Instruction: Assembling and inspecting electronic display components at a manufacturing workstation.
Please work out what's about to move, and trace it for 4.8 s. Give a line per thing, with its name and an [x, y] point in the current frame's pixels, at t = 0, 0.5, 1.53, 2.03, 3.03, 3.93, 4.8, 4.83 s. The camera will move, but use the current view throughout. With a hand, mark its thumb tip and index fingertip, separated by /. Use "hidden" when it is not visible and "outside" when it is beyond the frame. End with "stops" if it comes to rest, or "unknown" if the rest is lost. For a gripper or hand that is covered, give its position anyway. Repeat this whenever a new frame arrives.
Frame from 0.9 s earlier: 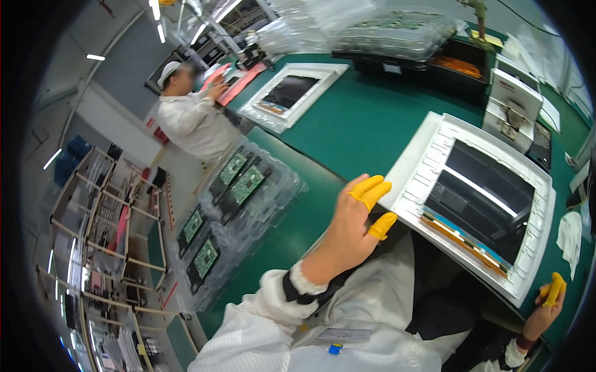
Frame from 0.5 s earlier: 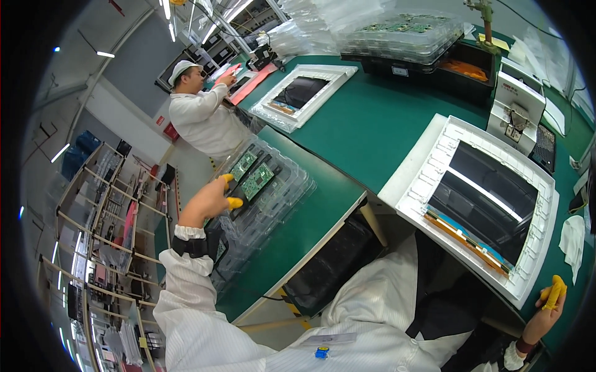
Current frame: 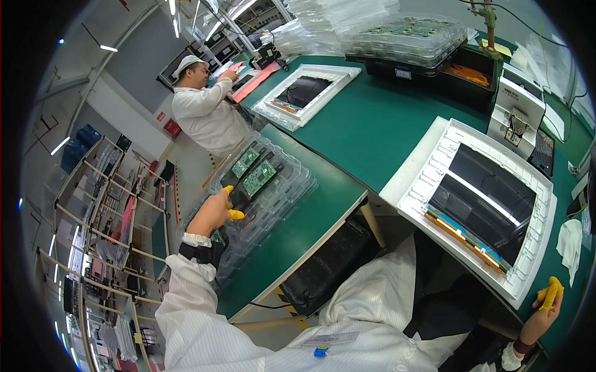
black plate with green circuit board: [259, 178] [261, 181] [222, 147] [424, 145] [522, 217] [514, 202] [507, 216] [507, 216]
left hand: [237, 215]/[228, 192] [240, 219]/[232, 195] [190, 181]/[191, 175] [335, 180]/[351, 172] [484, 218]/[491, 202] [472, 252]/[488, 234] [456, 257]/[473, 251] [456, 256]/[474, 250]
right hand: [551, 293]/[554, 280] [551, 293]/[555, 280] [551, 293]/[554, 280] [522, 310]/[543, 289] [571, 219]/[565, 214] [553, 192]/[555, 174] [547, 200]/[548, 180] [547, 200]/[548, 179]

